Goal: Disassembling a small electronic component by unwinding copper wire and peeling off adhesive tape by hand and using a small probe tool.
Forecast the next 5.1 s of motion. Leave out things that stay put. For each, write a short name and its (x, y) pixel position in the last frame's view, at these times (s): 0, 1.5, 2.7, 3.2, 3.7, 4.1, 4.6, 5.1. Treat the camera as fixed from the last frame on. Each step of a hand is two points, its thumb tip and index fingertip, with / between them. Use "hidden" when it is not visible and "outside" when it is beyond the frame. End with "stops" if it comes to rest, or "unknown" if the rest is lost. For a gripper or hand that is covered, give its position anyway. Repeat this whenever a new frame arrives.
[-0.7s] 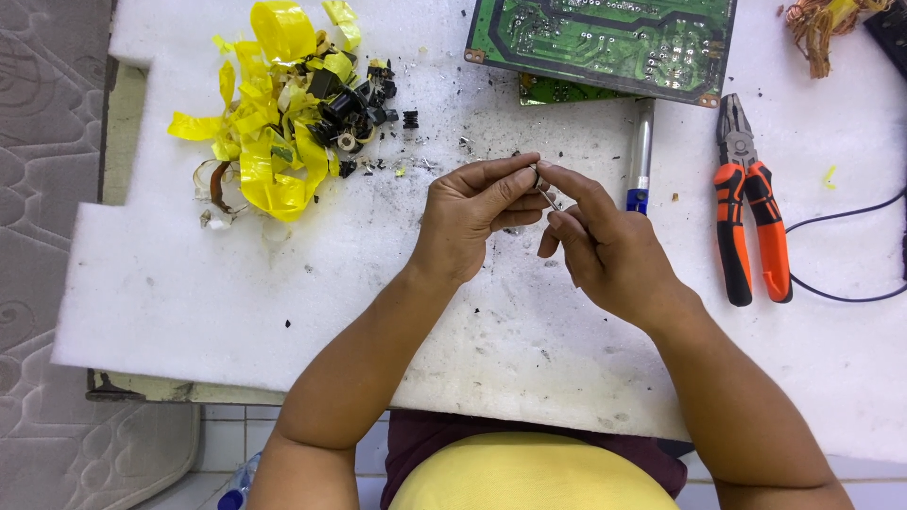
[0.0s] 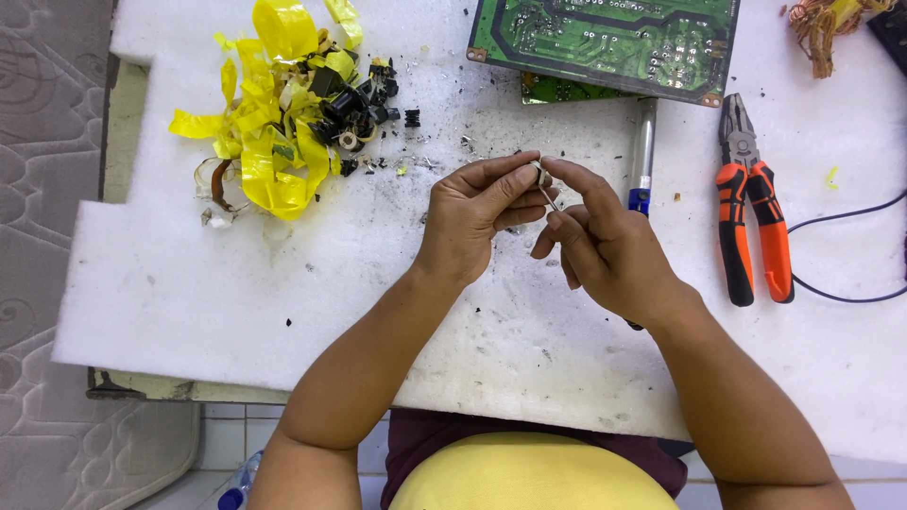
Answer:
right hand: (561, 222)/(548, 162) (560, 222)/(551, 181) (561, 216)/(550, 182) (560, 222)/(547, 184) (558, 216)/(548, 183) (558, 215)/(543, 180) stops

